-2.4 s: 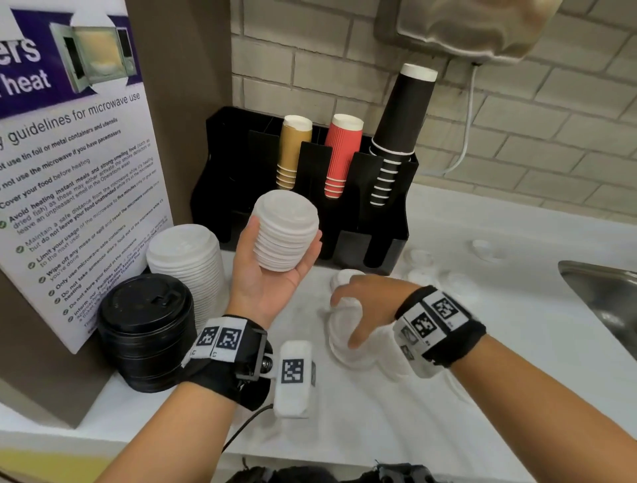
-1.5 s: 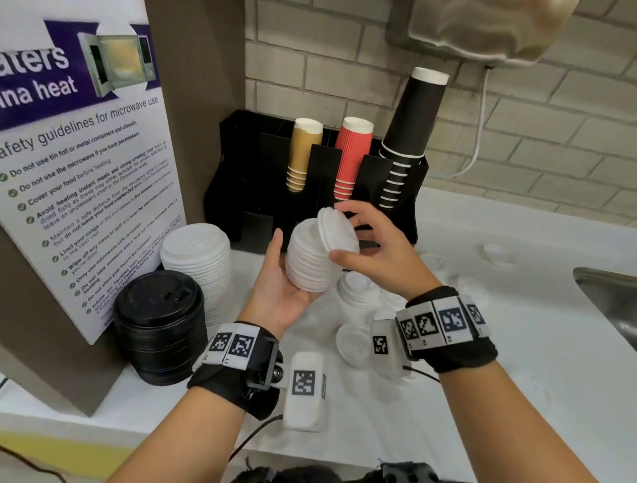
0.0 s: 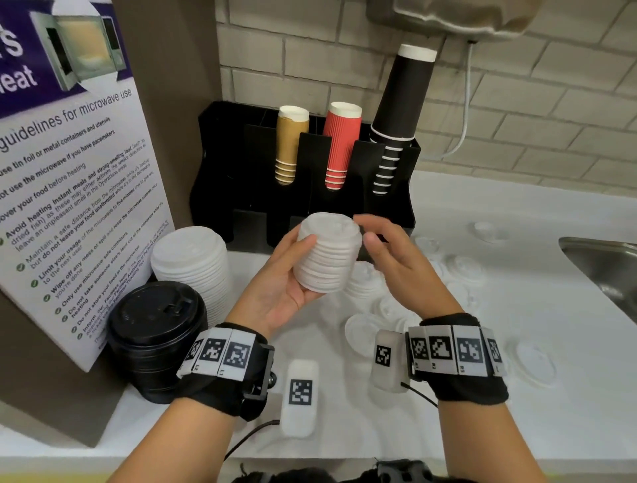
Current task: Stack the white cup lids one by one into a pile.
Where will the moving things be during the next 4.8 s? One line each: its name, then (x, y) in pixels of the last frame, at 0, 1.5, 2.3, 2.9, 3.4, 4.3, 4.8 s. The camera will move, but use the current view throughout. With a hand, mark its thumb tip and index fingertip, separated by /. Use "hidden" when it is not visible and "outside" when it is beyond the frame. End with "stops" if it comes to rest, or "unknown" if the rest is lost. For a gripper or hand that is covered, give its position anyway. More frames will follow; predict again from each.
stack of white lids: (326, 255) (358, 250) (358, 252) (350, 253) (370, 265) (361, 308) (349, 324)
white cup lid: (365, 334) (384, 219) (365, 225) (358, 226) hidden hidden hidden
white cup lid: (395, 311) (395, 311) (395, 311) (406, 298) (382, 230) (371, 286) (351, 301)
left hand: (315, 239)/(321, 225) (361, 245)/(351, 216) (346, 240)/(346, 224) (329, 226)/(341, 226) (376, 267)/(364, 231) (349, 264)/(367, 285) (352, 290)/(346, 288)
right hand: (360, 239)/(350, 222) (379, 235)/(370, 211) (391, 244)/(387, 240) (400, 311)/(397, 276) (393, 216)/(388, 196) (357, 314)/(363, 274) (344, 342)/(352, 279)

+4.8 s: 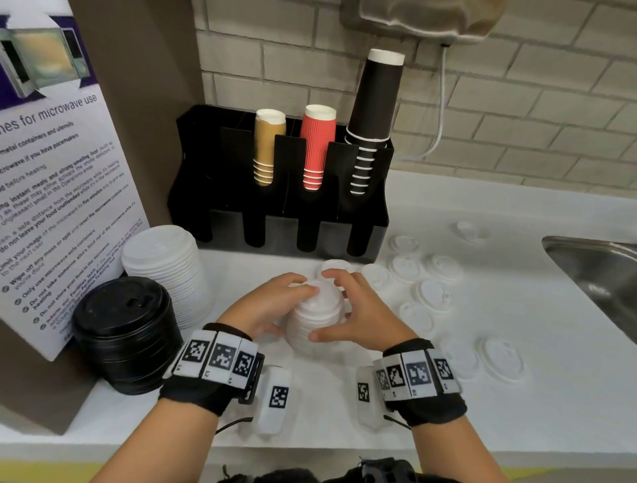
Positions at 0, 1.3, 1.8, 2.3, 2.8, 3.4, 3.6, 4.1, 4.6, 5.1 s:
white cup lid: (336, 270) (338, 280) (318, 296) (320, 297) (321, 299) hidden hidden hidden hidden hidden
white cup lid: hidden hidden (333, 267) (333, 269) (347, 241) (322, 292) (322, 292) (323, 295) (323, 294) hidden
white cup lid: hidden hidden hidden hidden (332, 273) (332, 273) (332, 273) (332, 273) (335, 271) (330, 288)
left hand: (318, 286)/(315, 284) (322, 330)/(320, 280) (324, 332)/(307, 265) (326, 329)/(318, 280) (327, 330)/(317, 278) (329, 327)/(317, 278) (331, 326)/(318, 281) (327, 331)/(316, 281) (331, 331)/(313, 274) (335, 327)/(318, 280)
right hand: (309, 336)/(320, 275) (337, 281)/(344, 264) (309, 314)/(312, 281) (329, 282)/(332, 257) (341, 239)/(340, 233) (321, 316)/(325, 284) (321, 318)/(320, 286) (339, 269)/(335, 264) (334, 284)/(339, 271) (327, 297)/(326, 272)

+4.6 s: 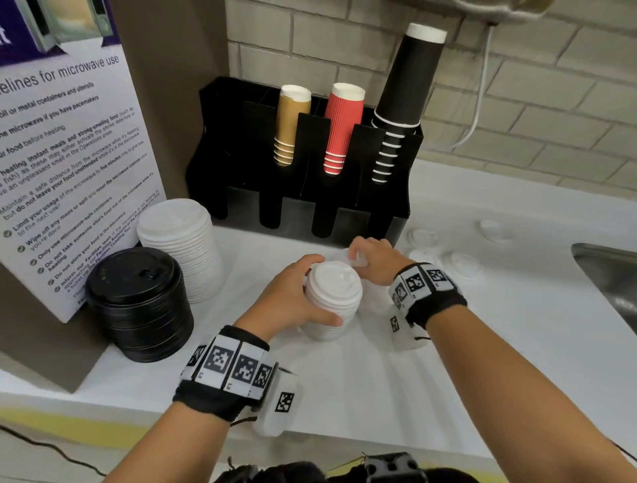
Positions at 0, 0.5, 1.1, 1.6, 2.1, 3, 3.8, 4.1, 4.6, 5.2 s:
stack of white lids: (331, 302) (330, 302) (332, 301) (338, 300) (353, 292) (364, 296) (366, 294) (368, 292) (364, 294) (364, 296)
white cup lid: (348, 259) (343, 277) (336, 278) (343, 279) hidden hidden hidden hidden hidden hidden
white cup lid: (428, 315) (428, 315) (428, 315) (428, 315) (428, 315) hidden (426, 310) (426, 308) (392, 267) (380, 269)
left hand: (340, 320)/(326, 261) (344, 316)/(331, 267) (346, 314)/(330, 260) (348, 311)/(336, 257) (372, 302)/(361, 255) (379, 304)/(367, 259) (377, 300)/(368, 252) (382, 295)/(369, 248) (381, 299)/(371, 252) (383, 302)/(370, 253)
right hand: (346, 272)/(352, 260) (338, 286)/(340, 260) (348, 258)/(350, 244) (379, 282)/(388, 269) (380, 265)/(389, 250) (364, 285)/(374, 241) (416, 332)/(411, 294) (419, 331)/(412, 292) (380, 270)/(384, 246) (364, 279)/(367, 251)

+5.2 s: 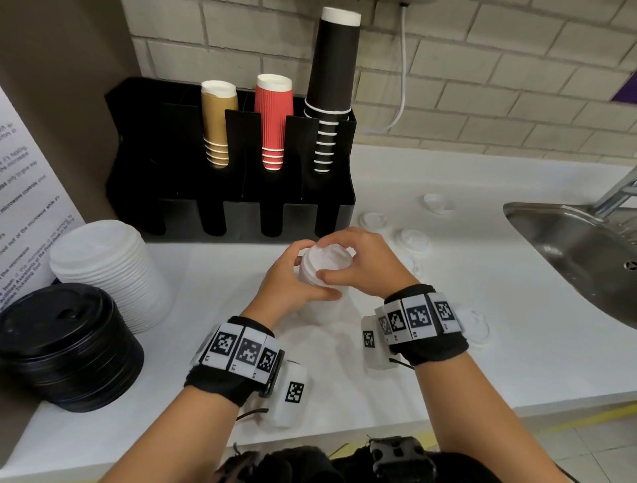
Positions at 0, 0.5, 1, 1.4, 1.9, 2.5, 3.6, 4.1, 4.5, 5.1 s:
white cup lid: hidden (413, 312) (412, 316) (347, 252) (327, 256) (329, 255) hidden hidden hidden hidden
white cup lid: (474, 326) (474, 326) (474, 326) (474, 326) (474, 326) hidden (332, 251) (325, 251) stops
left hand: (340, 292)/(321, 245) (341, 283)/(322, 241) (340, 280)/(312, 232) (338, 284)/(320, 242) (339, 284)/(319, 242) (341, 281)/(320, 239) (338, 281)/(318, 237) (339, 282)/(317, 241) (338, 283)/(316, 240) (338, 278)/(317, 235)
right hand: (318, 273)/(317, 244) (404, 319)/(415, 287) (406, 335)/(405, 306) (342, 246)/(347, 229) (315, 257)/(322, 231) (412, 283)/(433, 271) (330, 246)/(338, 233) (317, 259)/(322, 234) (318, 263)/(318, 235) (393, 280)/(394, 251)

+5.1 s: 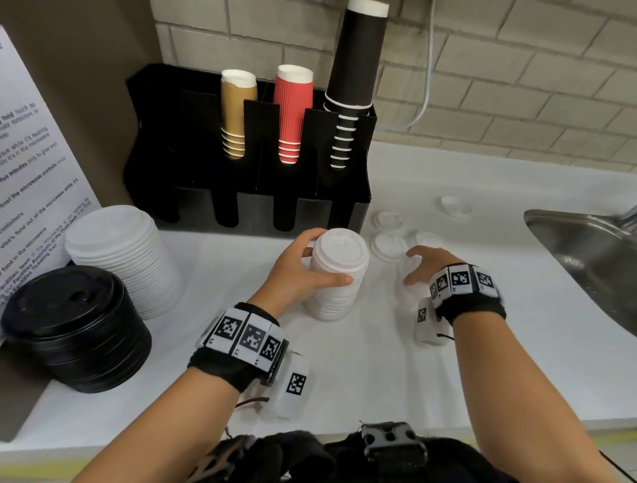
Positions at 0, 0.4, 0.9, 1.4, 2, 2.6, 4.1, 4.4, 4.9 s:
white cup lid: (414, 269) (397, 236) (351, 240) (348, 247) (347, 247) (349, 243) hidden hidden hidden
white cup lid: (389, 246) (389, 246) hidden hidden (382, 239) (361, 217) (352, 243) (352, 243) hidden
white cup lid: (428, 241) (428, 241) (428, 241) (428, 241) hidden hidden (424, 245) (405, 219) (362, 238)
left hand: (350, 278)/(330, 233) (353, 275)/(334, 231) (353, 275)/(334, 230) (359, 277)/(336, 226) (357, 275)/(340, 227) (358, 270)/(340, 225) (361, 267)/(347, 226) (360, 267)/(345, 226) (363, 271)/(344, 226)
right hand: (404, 283)/(408, 253) (389, 235)/(395, 217) (342, 255)/(346, 224) (339, 266)/(339, 228) (372, 255)/(376, 227) (360, 206)/(360, 202) (418, 243)/(425, 231) (405, 204)/(405, 202) (354, 243)/(367, 214)

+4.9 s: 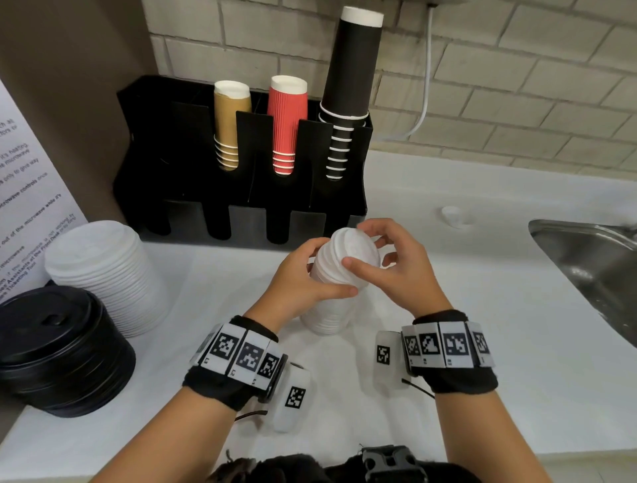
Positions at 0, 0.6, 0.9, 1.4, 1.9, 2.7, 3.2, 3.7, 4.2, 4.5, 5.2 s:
stack of white lids: (334, 289) (334, 290) (336, 284) (337, 284) (337, 285) (335, 287) (341, 284) (347, 281) (349, 283) (344, 285) (339, 285)
white cup lid: (383, 231) (383, 231) (383, 231) (387, 240) (388, 225) (347, 253) (353, 250) (360, 249) (365, 254) (357, 254) hidden
white cup lid: (456, 216) (456, 216) (456, 216) (456, 216) (456, 216) (456, 216) (456, 216) (439, 219) (427, 211) (414, 202) (353, 249)
left hand: (356, 289)/(337, 240) (358, 291)/(341, 231) (353, 285)/(340, 233) (353, 285)/(342, 236) (353, 283)/(337, 234) (355, 288)/(319, 221) (361, 273)/(355, 233) (349, 258)/(347, 238) (364, 275)/(352, 241) (362, 281)/(348, 242) (359, 281)/(334, 233)
right hand: (345, 260)/(359, 229) (333, 275)/(334, 242) (387, 218)/(387, 214) (382, 248)/(395, 242) (383, 211)/(387, 213) (333, 265)/(341, 233) (376, 216)/(382, 208) (430, 228)/(444, 207) (439, 220)/(448, 201) (438, 196)/(422, 172) (342, 271)/(347, 230)

